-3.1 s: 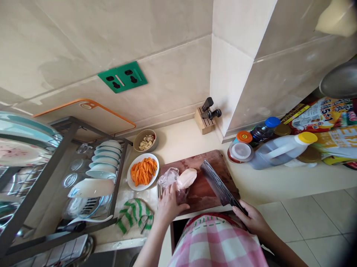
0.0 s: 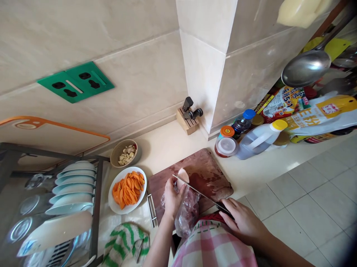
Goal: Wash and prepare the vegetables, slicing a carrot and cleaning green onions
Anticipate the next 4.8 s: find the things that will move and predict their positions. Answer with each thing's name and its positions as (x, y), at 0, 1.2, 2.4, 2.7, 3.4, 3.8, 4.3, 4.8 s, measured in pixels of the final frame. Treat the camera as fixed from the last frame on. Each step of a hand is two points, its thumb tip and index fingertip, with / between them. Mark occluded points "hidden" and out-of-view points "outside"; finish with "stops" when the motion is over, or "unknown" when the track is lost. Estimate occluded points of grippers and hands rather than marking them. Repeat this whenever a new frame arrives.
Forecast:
large piece of raw pork: (186, 196) (186, 196) (185, 194) (185, 196) (184, 196) (180, 208) (177, 198) (177, 188)
clear plastic bag: (185, 211) (188, 211) (188, 211) (187, 209) (184, 204) (181, 219) (171, 205) (161, 194)
black-handled cleaver: (200, 194) (195, 183) (185, 179) (194, 181) (211, 167) (211, 175) (209, 189) (215, 183)
left hand: (183, 184)/(177, 178) (183, 185)/(180, 181) (182, 185)/(179, 182) (182, 185)/(178, 182) (192, 209)/(181, 204) (179, 218)/(177, 211) (166, 188)/(167, 189) (186, 184)/(185, 180)
right hand: (223, 211)/(218, 205) (213, 196)/(213, 196) (200, 190)/(203, 187) (209, 191)/(211, 190) (229, 184)/(233, 187) (231, 190)/(233, 192) (230, 199)/(229, 199) (234, 197)/(235, 200)

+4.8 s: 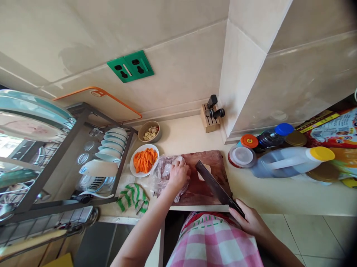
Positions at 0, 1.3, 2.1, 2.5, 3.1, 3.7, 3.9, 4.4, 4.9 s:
large piece of raw pork: (180, 175) (179, 180) (182, 182) (182, 180) (183, 182) (176, 184) stops
clear plastic bag: (166, 174) (148, 202) (145, 199) (145, 199) (145, 199) (150, 202) (143, 199) (123, 201) (127, 205)
black-handled cleaver: (215, 185) (215, 185) (197, 186) (187, 173) (180, 167) (209, 184) (215, 169) (214, 165) (213, 171)
left hand: (189, 175)/(189, 171) (143, 177)/(144, 176) (181, 178)/(181, 169) (179, 177)/(181, 168) (179, 177)/(183, 171) (154, 195)/(156, 195) (130, 196)/(131, 197) (94, 202)/(96, 202) (101, 205)/(105, 202)
right hand: (230, 207)/(231, 210) (231, 209)/(232, 211) (209, 204)/(210, 204) (199, 186)/(201, 185) (192, 183)/(196, 181) (224, 204)/(227, 202) (226, 191)/(229, 190) (221, 185)/(227, 180) (171, 204)/(166, 184)

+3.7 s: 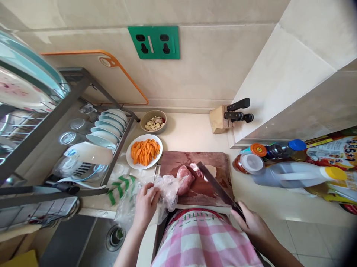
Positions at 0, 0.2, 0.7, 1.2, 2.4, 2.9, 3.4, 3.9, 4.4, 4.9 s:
clear plastic bag: (150, 199) (143, 195) (123, 196) (130, 201) (168, 188) (145, 219) (147, 221) (178, 241) outside outside
black-handled cleaver: (217, 187) (226, 172) (220, 168) (223, 174) (223, 174) (223, 174) (223, 174) (223, 174) hidden hidden
left hand: (158, 191)/(158, 191) (134, 191)/(133, 193) (94, 196)/(93, 195) (107, 201)/(108, 196) (136, 209)/(138, 210) (101, 214)/(101, 217) unknown
right hand: (233, 208)/(232, 206) (236, 195)/(237, 195) (226, 189)/(230, 184) (182, 204)/(180, 183) (196, 177)/(198, 176) (177, 212)/(182, 213) (179, 189)/(180, 188) outside outside outside

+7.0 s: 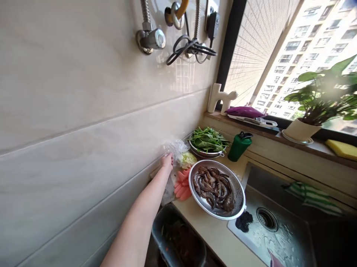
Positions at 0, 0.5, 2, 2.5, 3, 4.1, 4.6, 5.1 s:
clear plastic bag: (176, 149) outside hidden hidden hidden hidden hidden hidden
left hand: (174, 151)/(172, 153) outside/(196, 262) unknown

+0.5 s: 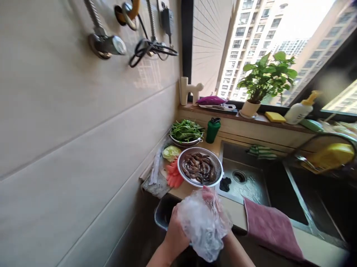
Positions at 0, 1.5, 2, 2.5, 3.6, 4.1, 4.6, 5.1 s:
clear plastic bag: (204, 222) hidden hidden hidden outside hidden hidden hidden

